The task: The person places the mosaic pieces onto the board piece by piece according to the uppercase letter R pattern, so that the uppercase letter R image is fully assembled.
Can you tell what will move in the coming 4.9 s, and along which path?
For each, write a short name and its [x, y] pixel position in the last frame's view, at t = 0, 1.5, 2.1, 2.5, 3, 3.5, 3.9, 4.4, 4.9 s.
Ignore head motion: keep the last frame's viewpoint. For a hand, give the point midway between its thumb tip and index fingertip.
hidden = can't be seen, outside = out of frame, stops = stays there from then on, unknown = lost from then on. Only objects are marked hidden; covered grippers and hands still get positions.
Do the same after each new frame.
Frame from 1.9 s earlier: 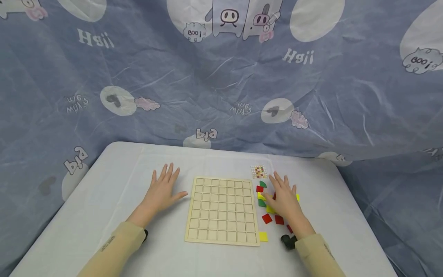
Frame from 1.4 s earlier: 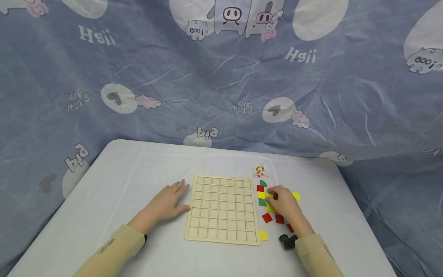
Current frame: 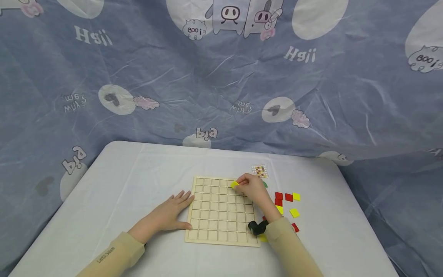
yellow square tile: [235, 185] [215, 190] stops
red square tile: [279, 195] [279, 195] [280, 194] [279, 195] [277, 194] [248, 187] [228, 188] [223, 190] [223, 190]
right hand: [241, 187] [237, 180] [280, 193] [283, 198] [280, 196] [252, 188] [232, 186] [228, 189] [228, 188]

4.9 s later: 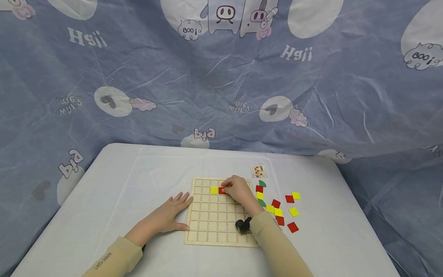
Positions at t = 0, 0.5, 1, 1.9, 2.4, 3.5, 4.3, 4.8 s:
yellow square tile: [260, 195] [260, 195] [260, 195] [258, 194] [236, 188] [230, 191] stops
right hand: [227, 189] [256, 183] [264, 196] [262, 193] [241, 187] [235, 188] [267, 180] [266, 182]

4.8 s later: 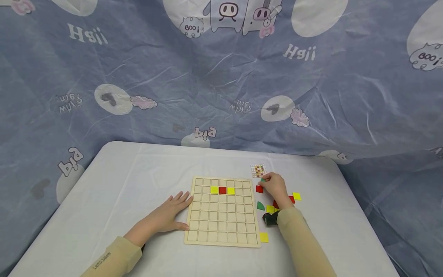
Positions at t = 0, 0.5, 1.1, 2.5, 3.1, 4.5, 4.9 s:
green quarter-circle tile: [262, 180] [261, 181] [242, 189] stops
red square tile: [276, 204] [276, 204] [276, 204] [276, 204] [278, 204] [254, 195] [242, 198]
right hand: [267, 182] [267, 181] [246, 187] [269, 185] [282, 201] [258, 194] [246, 195]

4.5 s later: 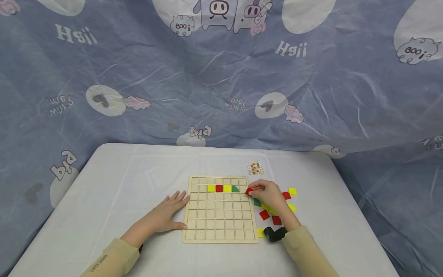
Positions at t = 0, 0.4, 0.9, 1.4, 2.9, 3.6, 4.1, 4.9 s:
red square tile: [250, 192] [238, 195] stops
green quarter-circle tile: [257, 202] hidden hidden hidden [257, 202] [237, 205] stops
right hand: [254, 191] [242, 192] [240, 195] [246, 193] [261, 201] [244, 203] [242, 204] [274, 203]

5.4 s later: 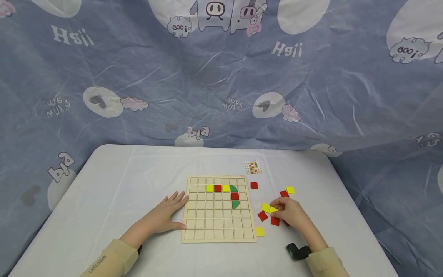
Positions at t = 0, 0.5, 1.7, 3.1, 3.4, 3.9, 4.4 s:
yellow square tile: [273, 209] [274, 210] [227, 203] stops
red square tile: [284, 194] [284, 194] [284, 194] [284, 194] [284, 194] [283, 193] [272, 190]
right hand: [276, 211] [277, 212] [232, 202] [280, 188] [288, 193] [289, 195] [276, 191]

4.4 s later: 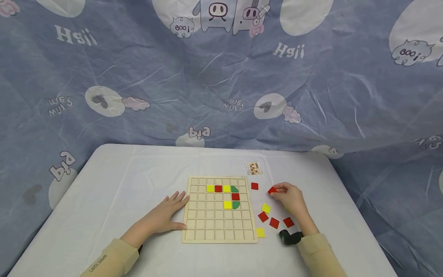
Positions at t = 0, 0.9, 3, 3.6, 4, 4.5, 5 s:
red square tile: [273, 191] [220, 204] [219, 205] [219, 205] [219, 205] [219, 205] hidden
yellow square tile: [267, 209] [267, 209] [266, 208] [263, 207] [245, 200] [214, 201] [210, 205]
right hand: [277, 192] [224, 202] [271, 209] [270, 208] [251, 199] [220, 200] [216, 203]

